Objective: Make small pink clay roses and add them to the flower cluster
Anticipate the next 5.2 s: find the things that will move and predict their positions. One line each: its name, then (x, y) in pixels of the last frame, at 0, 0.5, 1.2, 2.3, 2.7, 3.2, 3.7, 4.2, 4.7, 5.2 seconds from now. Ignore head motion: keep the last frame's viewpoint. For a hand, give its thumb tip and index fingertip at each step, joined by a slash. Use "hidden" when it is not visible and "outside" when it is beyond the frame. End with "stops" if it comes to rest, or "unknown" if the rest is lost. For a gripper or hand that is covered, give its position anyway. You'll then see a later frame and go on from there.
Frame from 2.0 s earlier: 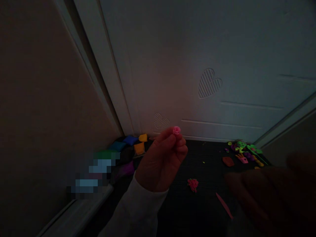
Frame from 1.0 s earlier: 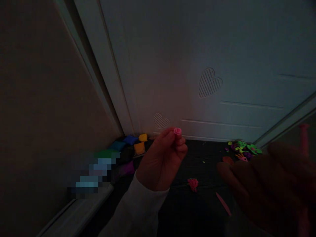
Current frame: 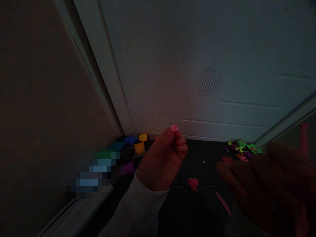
small pink clay rose: (174, 128) (175, 130) (167, 125) (173, 136) (174, 132) (162, 131) (168, 127) (176, 131) (185, 135) (193, 140)
left hand: (173, 133)/(174, 129) (173, 133)/(173, 129) (166, 129)/(169, 126) (164, 134)/(169, 136) (172, 134)/(171, 131) (163, 127)/(165, 135) (167, 129)/(169, 129) (173, 134)/(173, 130) (182, 141)/(179, 131) (189, 147)/(187, 138)

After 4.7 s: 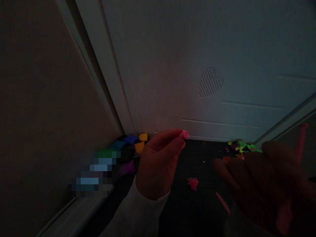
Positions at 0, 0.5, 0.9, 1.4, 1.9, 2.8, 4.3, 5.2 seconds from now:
small pink clay rose: (185, 134) (193, 140) (193, 141) (184, 137) (183, 135) (185, 170) (213, 165) (199, 182)
pink clay flower cluster: (193, 184) (193, 184) (193, 184) (193, 184) (193, 184) (193, 184) (219, 188) (199, 167)
thin pink sculpting stick: (294, 174) (293, 173) (292, 173) (292, 173) outside hidden hidden (212, 169)
left hand: (182, 140)/(179, 131) (189, 146)/(187, 138) (187, 146)/(189, 140) (180, 140)/(182, 134) (180, 139)/(179, 133) (184, 172)/(184, 169) (199, 187)/(199, 180) (191, 180)/(190, 172)

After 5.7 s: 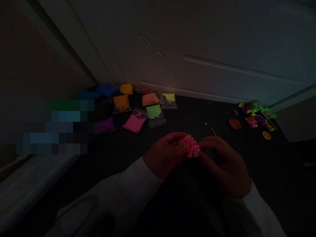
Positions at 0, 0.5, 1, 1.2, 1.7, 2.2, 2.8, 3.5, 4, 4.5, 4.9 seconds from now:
pink clay flower cluster: (190, 146) (191, 147) (191, 148) (191, 148) (190, 148) (191, 149) (191, 149) (183, 144) stops
left hand: (189, 147)/(187, 136) (190, 149)/(188, 137) (192, 148)/(189, 138) (192, 150)/(189, 138) (192, 149)/(188, 139) (193, 150)/(190, 140) (193, 151)/(190, 141) (180, 139)/(184, 135) (184, 140)/(186, 135) stops
right hand: (200, 155)/(197, 148) (200, 156)/(197, 150) (201, 156)/(196, 149) (201, 157)/(197, 150) (202, 157)/(196, 149) (202, 157)/(197, 152) (203, 157)/(198, 152) (200, 148)/(196, 140) (194, 155)/(190, 148) (195, 152)/(191, 146) (192, 151)/(190, 147)

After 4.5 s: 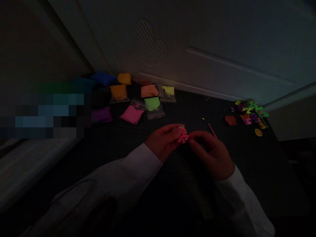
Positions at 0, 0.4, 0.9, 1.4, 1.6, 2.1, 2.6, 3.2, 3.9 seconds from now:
right hand: (191, 144)/(188, 138) (189, 143)/(187, 139) (191, 142)/(188, 139) (193, 142)/(190, 139) (193, 142)/(190, 140) (193, 142)/(190, 138) (193, 142)/(190, 138) (193, 142)/(192, 138) (190, 141)/(189, 132)

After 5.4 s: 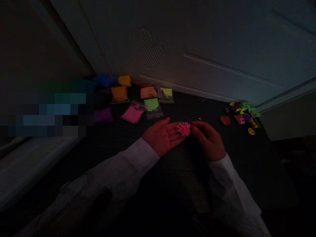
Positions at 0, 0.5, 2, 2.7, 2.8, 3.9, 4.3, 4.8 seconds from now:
pink clay flower cluster: (184, 129) (184, 132) (183, 132) (195, 132) stops
bag of pink clay: (133, 114) (133, 114) (133, 114) (133, 114) (133, 114) (151, 114) (158, 111) (154, 115)
left hand: (171, 121)/(183, 123) (181, 136)/(184, 124) (187, 133)/(186, 121) (189, 125)/(195, 112) (178, 119)/(181, 103) (149, 124)/(147, 106) (152, 122)/(152, 120) (152, 118)/(150, 116)
right hand: (195, 130)/(193, 123) (193, 131)/(192, 122) (229, 119)/(228, 115) (234, 123)/(232, 120) (234, 123)/(232, 120) (166, 121)/(163, 122) (165, 123)/(163, 124) (158, 129)/(152, 124)

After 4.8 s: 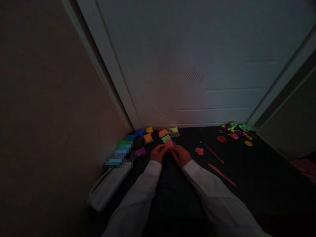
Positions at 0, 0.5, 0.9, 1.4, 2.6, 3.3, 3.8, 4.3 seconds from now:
left hand: (168, 146)/(167, 146) (169, 144)/(169, 144) (172, 143)/(172, 143) (175, 146)/(175, 148) (169, 141)/(167, 136) (171, 143)/(169, 136) (172, 145)/(172, 141) (172, 146)/(171, 141)
right hand: (173, 152)/(169, 150) (173, 150)/(172, 150) (173, 149)/(173, 143) (177, 146)/(176, 146) (179, 145)/(176, 142) (177, 147)/(175, 141) (176, 148)/(174, 143) (174, 151)/(172, 147)

